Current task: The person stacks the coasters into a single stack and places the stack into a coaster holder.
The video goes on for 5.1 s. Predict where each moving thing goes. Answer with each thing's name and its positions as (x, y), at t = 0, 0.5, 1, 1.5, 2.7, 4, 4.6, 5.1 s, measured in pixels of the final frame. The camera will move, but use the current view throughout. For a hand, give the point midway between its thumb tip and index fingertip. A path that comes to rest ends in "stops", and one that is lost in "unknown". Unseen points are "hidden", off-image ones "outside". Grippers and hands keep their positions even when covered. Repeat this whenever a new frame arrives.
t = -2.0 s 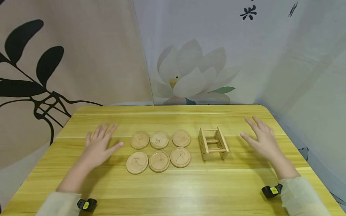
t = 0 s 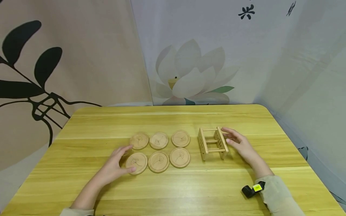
round wooden coaster: (137, 163) (137, 163) (137, 163) (137, 163) (140, 162) (154, 162) (157, 161) (157, 161)
left hand: (132, 156) (134, 161) (135, 162) (136, 163) (140, 162) (154, 162) (157, 161) (157, 161)

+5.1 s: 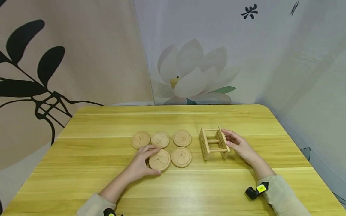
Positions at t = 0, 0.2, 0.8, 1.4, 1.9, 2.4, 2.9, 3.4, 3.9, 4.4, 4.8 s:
left hand: (158, 160) (158, 160) (159, 161) (161, 157) (167, 156) (174, 154) (180, 156) stops

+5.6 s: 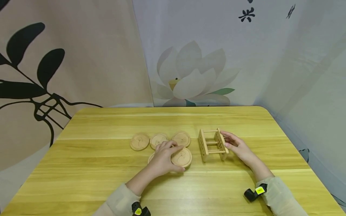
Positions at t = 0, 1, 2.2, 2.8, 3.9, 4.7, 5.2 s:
round wooden coaster: (181, 157) (170, 158) (158, 158) stops
left hand: (181, 158) (170, 158) (158, 158) (158, 160) (158, 162) (149, 150) (144, 145)

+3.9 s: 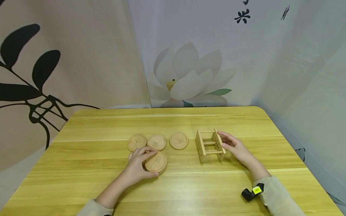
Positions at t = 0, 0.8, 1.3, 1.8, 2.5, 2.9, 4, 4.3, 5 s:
round wooden coaster: (137, 143) (137, 143) (137, 143) (137, 143) (137, 143) (137, 143) (136, 142) (137, 142) (145, 150)
left hand: (155, 163) (147, 151) (142, 146) (138, 142) (137, 142) (136, 143) (135, 141) (137, 141) (144, 149)

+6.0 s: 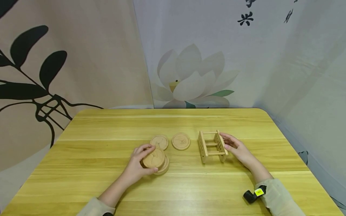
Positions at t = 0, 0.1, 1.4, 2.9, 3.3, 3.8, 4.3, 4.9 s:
left hand: (154, 157) (154, 158) (157, 161) (152, 151) (146, 142) (146, 138) (150, 139) (152, 142)

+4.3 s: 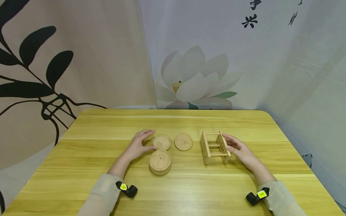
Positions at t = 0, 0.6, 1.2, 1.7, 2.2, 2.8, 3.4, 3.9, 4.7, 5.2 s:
round wooden coaster: (162, 143) (162, 143) (162, 142) (162, 142) (161, 142) (159, 141) (156, 139) (156, 137) (157, 138) (158, 142)

